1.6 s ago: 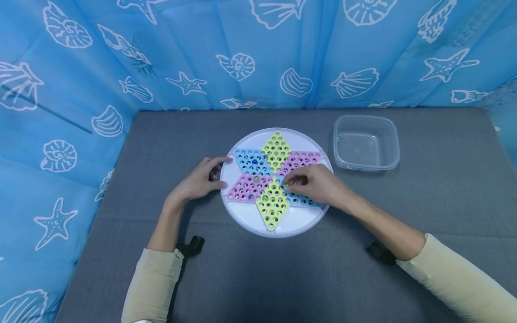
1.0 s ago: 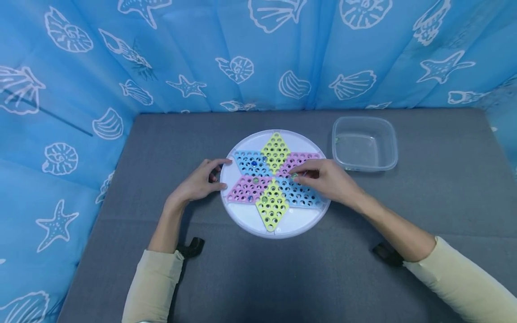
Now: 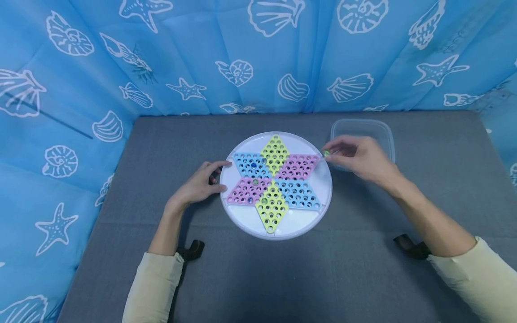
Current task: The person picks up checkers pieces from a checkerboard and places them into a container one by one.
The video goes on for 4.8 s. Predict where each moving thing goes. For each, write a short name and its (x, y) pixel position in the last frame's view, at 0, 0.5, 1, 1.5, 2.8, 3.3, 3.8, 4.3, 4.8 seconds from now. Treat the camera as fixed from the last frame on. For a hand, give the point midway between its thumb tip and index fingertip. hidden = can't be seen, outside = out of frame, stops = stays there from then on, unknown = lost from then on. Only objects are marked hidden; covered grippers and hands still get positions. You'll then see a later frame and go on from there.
green glass marble: (326, 153) (337, 147) (342, 142) (340, 144) (336, 144) (337, 137) stops
right hand: (331, 154) (343, 147) (347, 142) (345, 145) (341, 146) (344, 139) (338, 140) (322, 154) (303, 171)

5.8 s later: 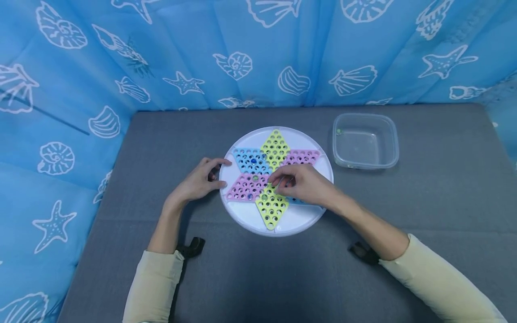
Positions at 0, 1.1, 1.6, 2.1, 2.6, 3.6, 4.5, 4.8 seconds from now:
green glass marble: (264, 197) (264, 196) (265, 194) (268, 191) (277, 183) (317, 161) (345, 142) (349, 138)
right hand: (278, 189) (268, 200) (268, 197) (270, 193) (280, 186) (320, 163) (348, 141) (352, 139)

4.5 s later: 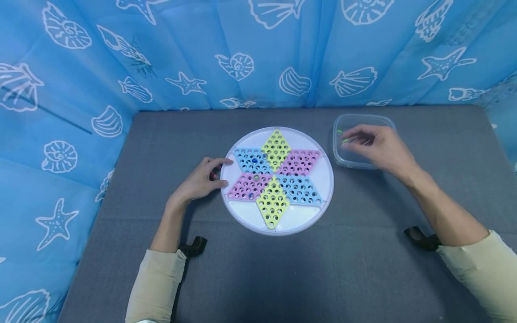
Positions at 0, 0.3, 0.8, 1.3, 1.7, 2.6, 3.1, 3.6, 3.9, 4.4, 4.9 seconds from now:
right hand: (349, 142) (352, 139) (352, 136) (347, 139) (345, 142) (344, 142) (345, 134) (335, 130) (325, 134) (303, 140) (285, 150)

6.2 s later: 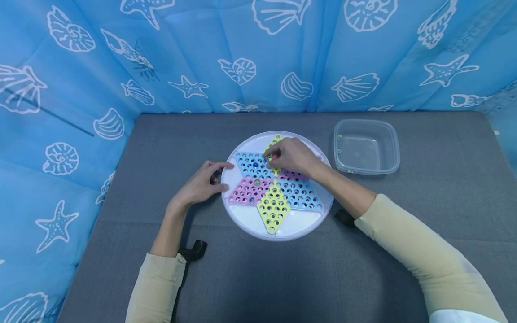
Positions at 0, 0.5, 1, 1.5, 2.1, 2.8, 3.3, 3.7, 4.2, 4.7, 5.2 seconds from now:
blue glass marble: (266, 160) (266, 159) (272, 156) (279, 152) (299, 149) (332, 141) (345, 137) (346, 139) (342, 141) (340, 143) hidden
right hand: (270, 162) (270, 161) (275, 157) (283, 154) (303, 151) (335, 141) (348, 138) (351, 138) (347, 140) (345, 143) (344, 144)

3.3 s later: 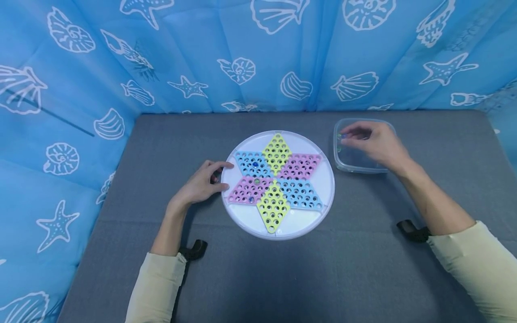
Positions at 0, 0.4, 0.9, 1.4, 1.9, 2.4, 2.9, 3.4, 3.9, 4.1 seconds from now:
right hand: (347, 137) (350, 137) (347, 139) (345, 142) (344, 144) (345, 137) (330, 136) (305, 151) (284, 164) (275, 171)

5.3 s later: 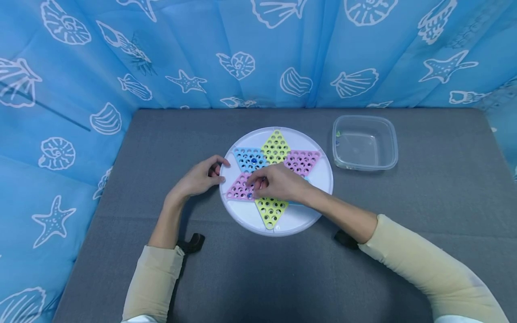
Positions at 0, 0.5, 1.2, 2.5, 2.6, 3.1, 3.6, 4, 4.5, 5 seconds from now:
light blue glass marble: (250, 196) (250, 195) (251, 193) (317, 154) (321, 151) (340, 144) (344, 138) (343, 136) (338, 138) (338, 139)
right hand: (255, 191) (253, 195) (254, 195) (321, 155) (326, 153) (344, 145) (349, 137) (348, 136) (346, 136) (343, 138)

